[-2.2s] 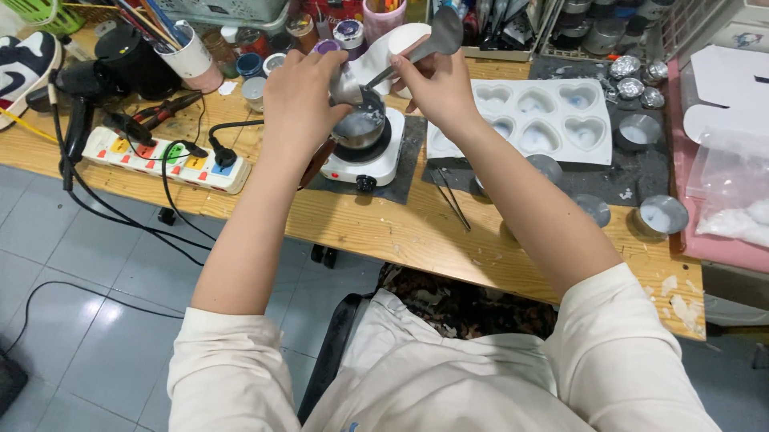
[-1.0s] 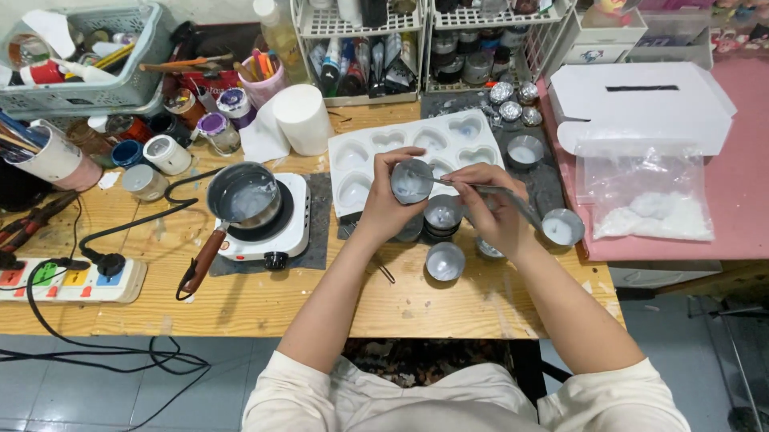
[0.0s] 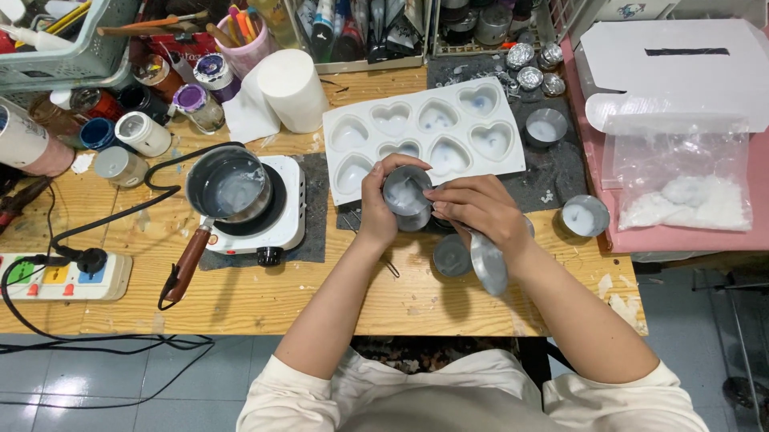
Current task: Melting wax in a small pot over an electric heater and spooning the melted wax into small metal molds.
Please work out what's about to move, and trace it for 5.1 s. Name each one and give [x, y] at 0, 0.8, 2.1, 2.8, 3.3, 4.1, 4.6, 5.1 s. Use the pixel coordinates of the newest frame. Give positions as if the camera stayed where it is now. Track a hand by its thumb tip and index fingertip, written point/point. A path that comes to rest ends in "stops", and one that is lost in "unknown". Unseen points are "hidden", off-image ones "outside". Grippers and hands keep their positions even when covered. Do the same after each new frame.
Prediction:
metal spoon: [476, 240] [473, 239] [451, 256] [467, 247] [476, 229] [481, 211] [533, 201] [454, 200]
left hand: [376, 159]/[421, 170] [397, 171]/[417, 183] [389, 173]/[408, 185] [391, 176]/[414, 185] [388, 177]/[411, 185] [389, 178]/[412, 182] [387, 175]/[413, 178] [377, 171]/[403, 168]
right hand: [438, 214]/[437, 206] [436, 219]/[435, 213] [423, 233]/[421, 223] [429, 214]/[431, 212] [430, 216]/[434, 211] [438, 210]/[445, 207] [503, 189]/[492, 186] [453, 205]/[458, 199]

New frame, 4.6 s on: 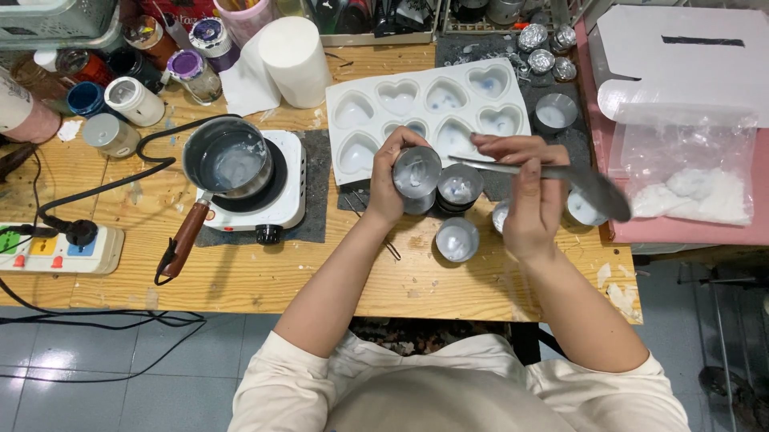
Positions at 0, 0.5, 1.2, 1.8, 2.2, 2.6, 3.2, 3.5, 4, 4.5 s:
small round metal mold cup: [417, 172] [410, 160] [408, 157] [406, 156] [405, 161] [401, 169] [415, 173] [416, 171] [407, 164] [419, 178]
metal spoon: [555, 175] [467, 175] [438, 163] [444, 147] [421, 160] [418, 166] [427, 167] stops
left hand: [396, 148]/[423, 153] [386, 143]/[412, 143] [375, 141]/[404, 141] [376, 137]/[406, 137] [373, 140]/[404, 141] [378, 145]/[406, 154] [397, 137]/[415, 158] [402, 144]/[422, 159] [379, 143]/[401, 150] [400, 150]/[414, 164]
right hand: [524, 162]/[511, 159] [466, 181]/[471, 174] [445, 169]/[458, 163] [441, 158]/[452, 162] [458, 179]/[455, 167] [451, 180]/[451, 176] [461, 182]/[455, 171] [468, 185]/[466, 181] [456, 183]/[458, 170] [458, 174]/[456, 169]

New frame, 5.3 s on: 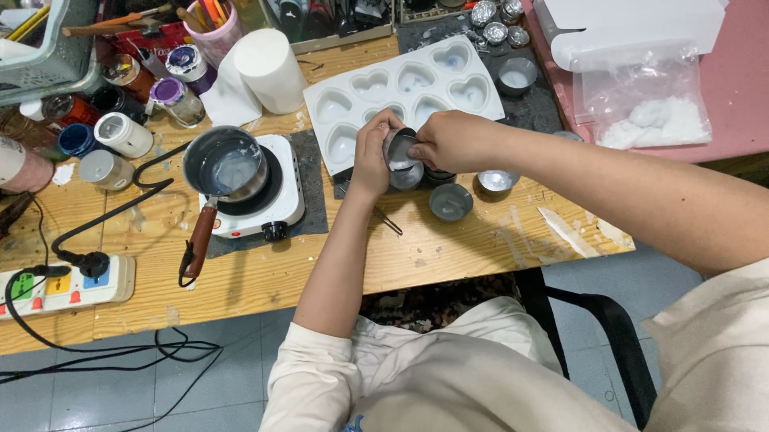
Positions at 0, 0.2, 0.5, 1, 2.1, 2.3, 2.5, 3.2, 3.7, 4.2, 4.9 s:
small round metal mold cup: [401, 150] [398, 144] [389, 134] [404, 107] [390, 110] [389, 116] [382, 118] [375, 130] [377, 127] stops
metal spoon: [413, 148] [414, 147] [409, 133] [230, 125] [422, 88] [429, 80] [408, 96] [390, 116] [390, 125] [395, 99] [400, 113]
left hand: [383, 127]/[399, 136] [380, 124]/[393, 132] [360, 116]/[384, 125] [409, 129]/[397, 114] [358, 109]/[384, 94] [357, 114]/[379, 96] [351, 116]/[377, 101] [339, 127]/[363, 116] [344, 116]/[373, 113] [350, 118]/[380, 111] [353, 115]/[377, 115]
right hand: [414, 152]/[436, 162] [411, 154]/[435, 173] [408, 141]/[429, 164] [276, 123]/[261, 111] [426, 91]/[441, 85] [431, 84]/[446, 82] [424, 94]/[441, 101] [419, 121]/[416, 120] [399, 122]/[415, 123] [430, 109]/[430, 107] [430, 119]/[422, 115]

